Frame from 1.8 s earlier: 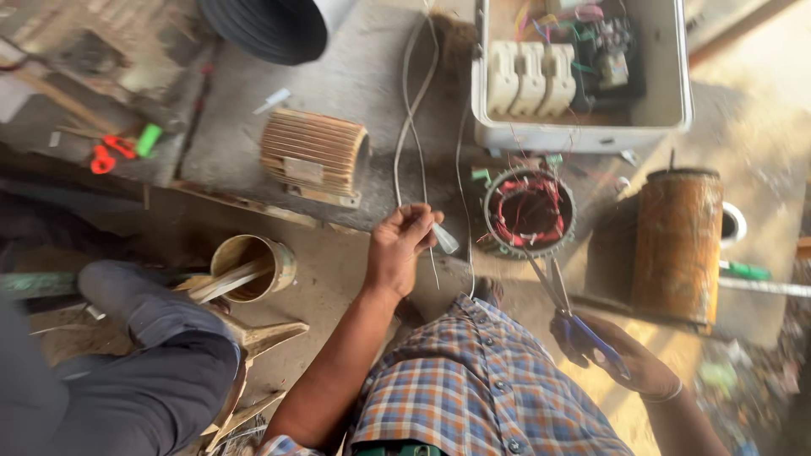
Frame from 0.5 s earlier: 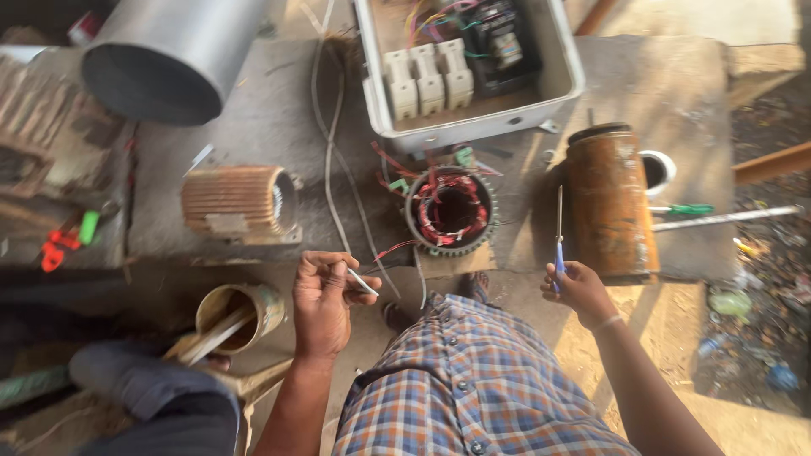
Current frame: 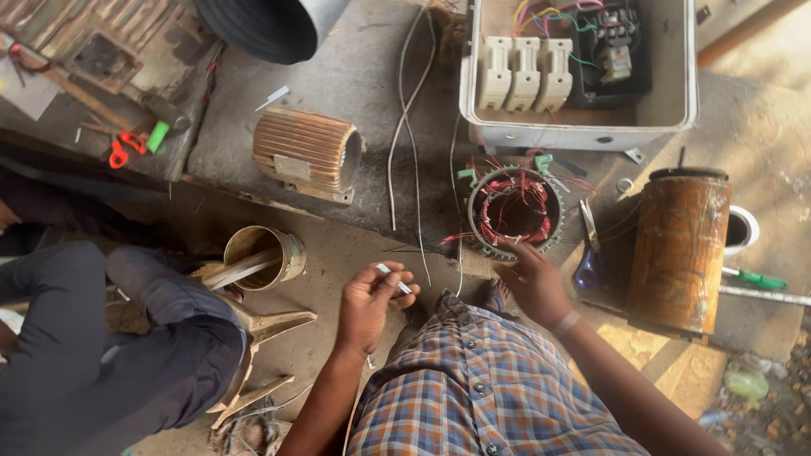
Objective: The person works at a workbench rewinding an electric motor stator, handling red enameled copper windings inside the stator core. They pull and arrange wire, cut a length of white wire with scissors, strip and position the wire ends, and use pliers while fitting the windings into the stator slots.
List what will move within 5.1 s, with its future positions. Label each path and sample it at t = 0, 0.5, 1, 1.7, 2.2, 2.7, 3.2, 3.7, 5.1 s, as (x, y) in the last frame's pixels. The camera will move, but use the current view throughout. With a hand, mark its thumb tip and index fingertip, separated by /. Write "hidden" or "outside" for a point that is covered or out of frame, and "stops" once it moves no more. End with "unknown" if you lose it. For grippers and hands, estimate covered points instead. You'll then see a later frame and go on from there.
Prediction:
short white insulating sleeve: (394, 279) (434, 236) (465, 239) (431, 186) (399, 196) (394, 193) (396, 220) (396, 235) (397, 236)
thin white lead wire: (455, 203) (430, 205) hidden hidden hidden hidden hidden (414, 224) (427, 221)
left hand: (397, 275)/(401, 268) (438, 242)/(438, 234) (457, 239)/(467, 229) (450, 202)/(443, 194) (408, 209)/(404, 200) (407, 204)/(400, 195) (421, 223)/(422, 213) (417, 239)/(413, 229) (418, 238)/(413, 230)
right hand: (504, 267)/(506, 244) (454, 242)/(454, 235) (481, 232)/(474, 234) (442, 182)/(439, 185) unknown

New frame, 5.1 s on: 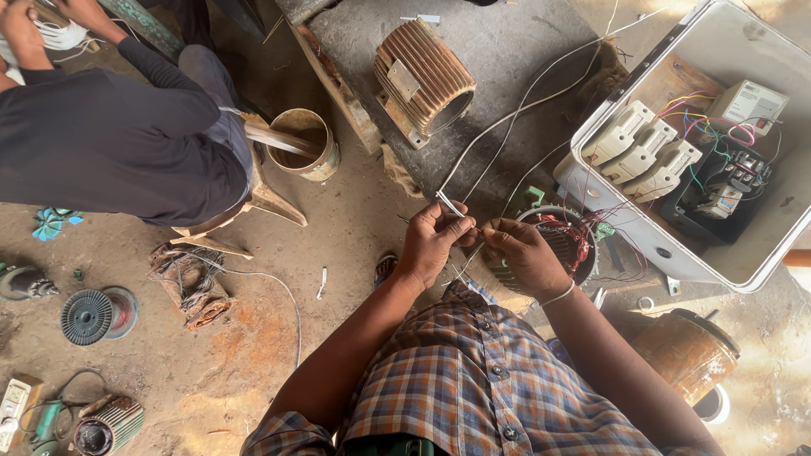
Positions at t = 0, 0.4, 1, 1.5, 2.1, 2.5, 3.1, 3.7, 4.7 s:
short white insulating sleeve: (450, 205) (453, 204) (455, 203) (466, 203) (488, 205) (495, 211) (492, 202) (488, 211) (490, 219)
thin white lead wire: (511, 200) (514, 198) (519, 196) (532, 193) (537, 194) (535, 191) (533, 192) (527, 197) (524, 201)
left hand: (467, 219)/(466, 210) (469, 217)/(467, 209) (472, 217)/(469, 207) (484, 217)/(481, 208) (501, 220)/(500, 219) (506, 224)/(499, 223) (503, 221)/(499, 222) (505, 230)/(502, 228) (502, 229)/(500, 229)
right hand: (489, 231)/(483, 238) (488, 229)/(480, 236) (491, 229)/(483, 233) (497, 227)/(492, 227) (514, 228)/(506, 228) (505, 233)/(502, 235) (510, 232)/(503, 232) (507, 241)/(501, 240) (507, 248)/(499, 245)

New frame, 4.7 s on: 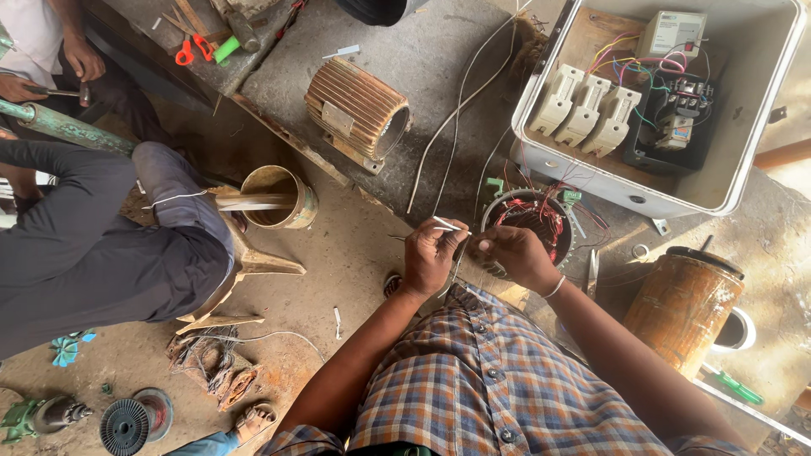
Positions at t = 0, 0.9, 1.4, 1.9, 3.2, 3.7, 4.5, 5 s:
short white insulating sleeve: (450, 225) (462, 217) (467, 244) (475, 249) (514, 271) (540, 257) (557, 261) (541, 281)
thin white lead wire: (478, 196) (465, 171) (474, 198) (478, 197) (548, 173) hidden hidden hidden
left hand: (463, 231)/(462, 231) (478, 226)/(475, 222) (479, 251)/(473, 249) (479, 257)/(478, 252) (512, 278)/(518, 273) (540, 273)/(542, 267) (544, 261)/(559, 250) (534, 268)/(552, 262)
right hand: (479, 245)/(471, 244) (496, 238)/(492, 235) (484, 259)/(475, 237) (483, 244)/(479, 235) (556, 287)/(551, 280) (547, 285)/(544, 269) (551, 266)/(538, 264) (546, 270)/(534, 278)

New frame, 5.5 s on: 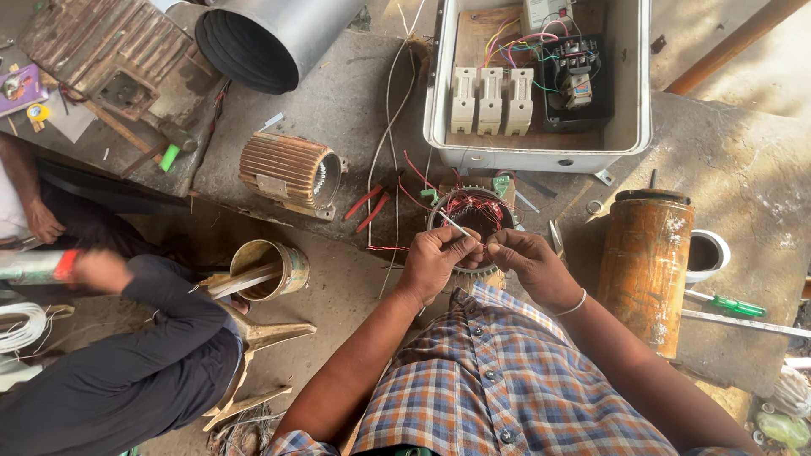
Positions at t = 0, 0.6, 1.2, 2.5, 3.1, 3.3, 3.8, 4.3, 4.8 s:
short white insulating sleeve: (455, 224) (456, 230) (452, 225) (450, 238) (459, 234) (457, 231) (461, 230) (463, 235) (471, 239)
left hand: (472, 239)/(478, 239) (473, 240)/(478, 239) (471, 241)/(473, 243) (470, 252)/(475, 251) (478, 243)/(487, 244) (477, 242)/(486, 233) (481, 244)/(488, 244) (486, 248)/(489, 245) (493, 253)/(492, 251)
right hand: (492, 248)/(483, 259) (489, 247)/(480, 256) (484, 252)/(478, 248) (495, 264)/(492, 258) (506, 262)/(503, 256) (506, 261)/(502, 255) (501, 259)/(495, 251) (500, 258)/(497, 252) (502, 267)/(500, 260)

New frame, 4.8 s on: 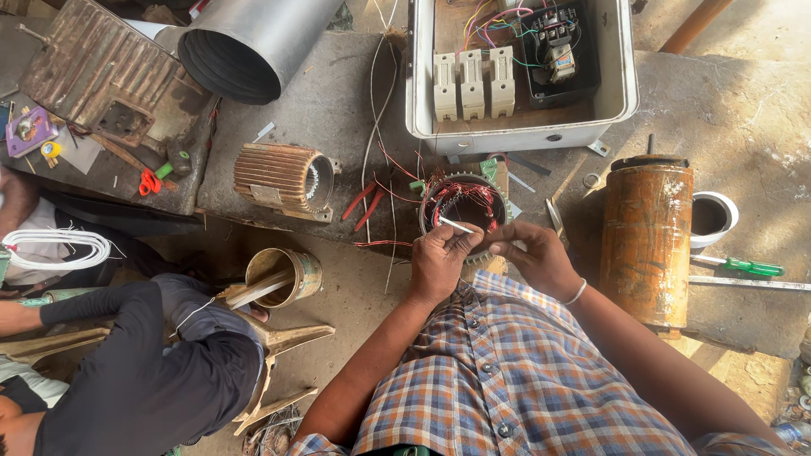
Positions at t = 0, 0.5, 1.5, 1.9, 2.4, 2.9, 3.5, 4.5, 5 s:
short white insulating sleeve: (456, 225) (473, 235) (473, 227) (490, 234) hidden hidden hidden hidden hidden
thin white lead wire: (418, 158) (419, 159) (421, 160) (421, 159) (420, 160) (421, 160) hidden (431, 173) (428, 170)
left hand: (479, 237)/(479, 235) (497, 243)/(492, 245) (489, 232)/(487, 233) (497, 240)/(491, 240) (497, 241)/(491, 237) (498, 239)/(495, 238) (503, 236)/(496, 237) (502, 219)/(502, 214) (499, 213)/(509, 199)
right hand: (492, 251)/(489, 243) (497, 252)/(493, 246) (492, 254)/(486, 248) (487, 252)/(483, 241) (497, 224)/(491, 216) (497, 228)/(493, 219) (503, 218)/(497, 213) unknown

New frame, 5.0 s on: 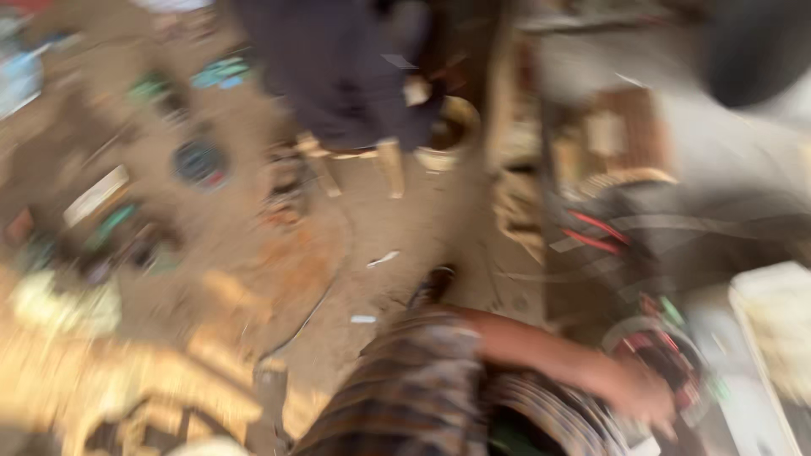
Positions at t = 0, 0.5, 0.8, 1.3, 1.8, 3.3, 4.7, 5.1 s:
blue-handled scissors: outside outside outside outside outside outside (503, 453) (531, 419)
left hand: (668, 422)/(685, 429) (617, 325)/(599, 263) (598, 360)/(615, 358) (597, 362)/(602, 361) (593, 356)/(597, 360) unknown

